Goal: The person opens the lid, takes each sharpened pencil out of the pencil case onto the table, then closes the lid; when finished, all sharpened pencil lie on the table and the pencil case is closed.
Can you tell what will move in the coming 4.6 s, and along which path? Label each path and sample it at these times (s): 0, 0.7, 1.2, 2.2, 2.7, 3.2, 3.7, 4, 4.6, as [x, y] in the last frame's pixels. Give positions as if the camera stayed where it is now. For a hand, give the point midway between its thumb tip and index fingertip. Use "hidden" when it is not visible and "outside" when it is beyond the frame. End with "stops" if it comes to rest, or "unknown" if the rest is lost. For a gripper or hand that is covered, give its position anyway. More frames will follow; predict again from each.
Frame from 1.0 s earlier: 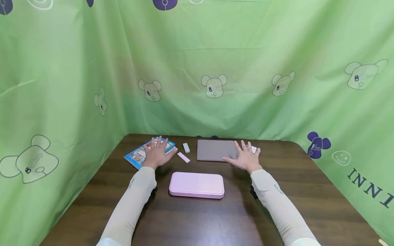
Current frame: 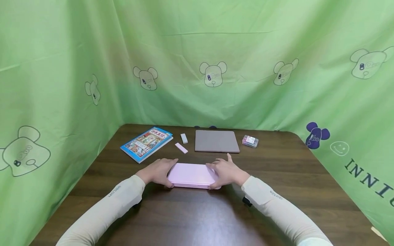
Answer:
pink pencil case: [193, 175] [196, 169] stops
teal pencil: hidden [196, 172] [196, 172] [195, 172] [210, 160] [243, 166] stops
right hand: [210, 177] [218, 153] [220, 146] [217, 176] [232, 165] [264, 170] [264, 173] [250, 169] [217, 174]

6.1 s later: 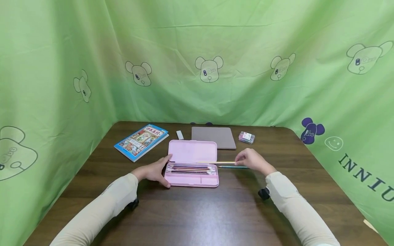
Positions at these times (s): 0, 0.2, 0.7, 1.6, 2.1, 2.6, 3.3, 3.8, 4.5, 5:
light orange pencil: [217, 163] [228, 164] [240, 169] stops
pink pencil: hidden hidden hidden hidden hidden [192, 168] [193, 166] [201, 164] [221, 162] [239, 167]
right hand: [239, 165] [250, 167] [262, 172] [244, 168] [223, 168] [212, 173] [213, 169] [221, 166] [242, 166] [262, 171]

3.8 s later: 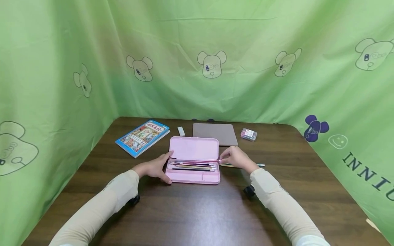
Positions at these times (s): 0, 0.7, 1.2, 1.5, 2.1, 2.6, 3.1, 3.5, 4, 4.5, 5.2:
pink pencil: [202, 161] [222, 160] [241, 165] [244, 168] stops
right hand: [223, 164] [243, 164] [264, 170] [267, 173] [257, 167] [238, 163] [219, 167] [214, 170] stops

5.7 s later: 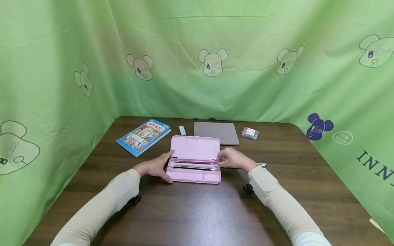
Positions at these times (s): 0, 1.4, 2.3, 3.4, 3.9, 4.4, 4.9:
dark red pencil: [198, 161] [243, 171] stops
black pencil: [194, 167] [194, 167] [194, 167] [194, 167] [197, 164] [213, 163] [238, 165]
right hand: [221, 165] [269, 174] [245, 166] [215, 170] [219, 166] [237, 166] [262, 171]

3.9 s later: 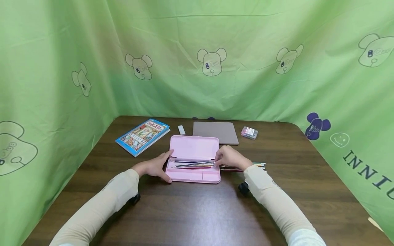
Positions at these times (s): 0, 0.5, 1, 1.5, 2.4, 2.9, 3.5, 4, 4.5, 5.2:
black pencil: [196, 164] [213, 162] [237, 165] [243, 172] stops
pale yellow pencil: [195, 166] [195, 166] [195, 166] [195, 166] [195, 166] [195, 166] [195, 166] [195, 166] [204, 161] [235, 164]
right hand: [218, 166] [236, 166] [261, 171] [270, 176] [254, 168] [227, 165] [215, 169] [216, 170] [223, 164] [259, 168]

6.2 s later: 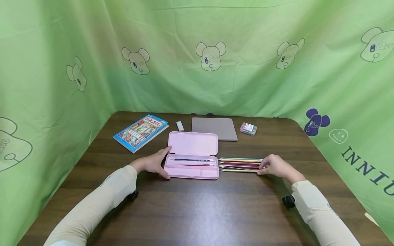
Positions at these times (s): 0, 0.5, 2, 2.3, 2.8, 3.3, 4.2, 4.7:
pinkish red pencil: [195, 165] [195, 165] [194, 165] [195, 163] [214, 162] [239, 164] [245, 174] [246, 174]
right hand: [263, 174] [260, 170] [213, 167] [217, 164] [237, 164] [263, 170] [271, 179] [263, 169]

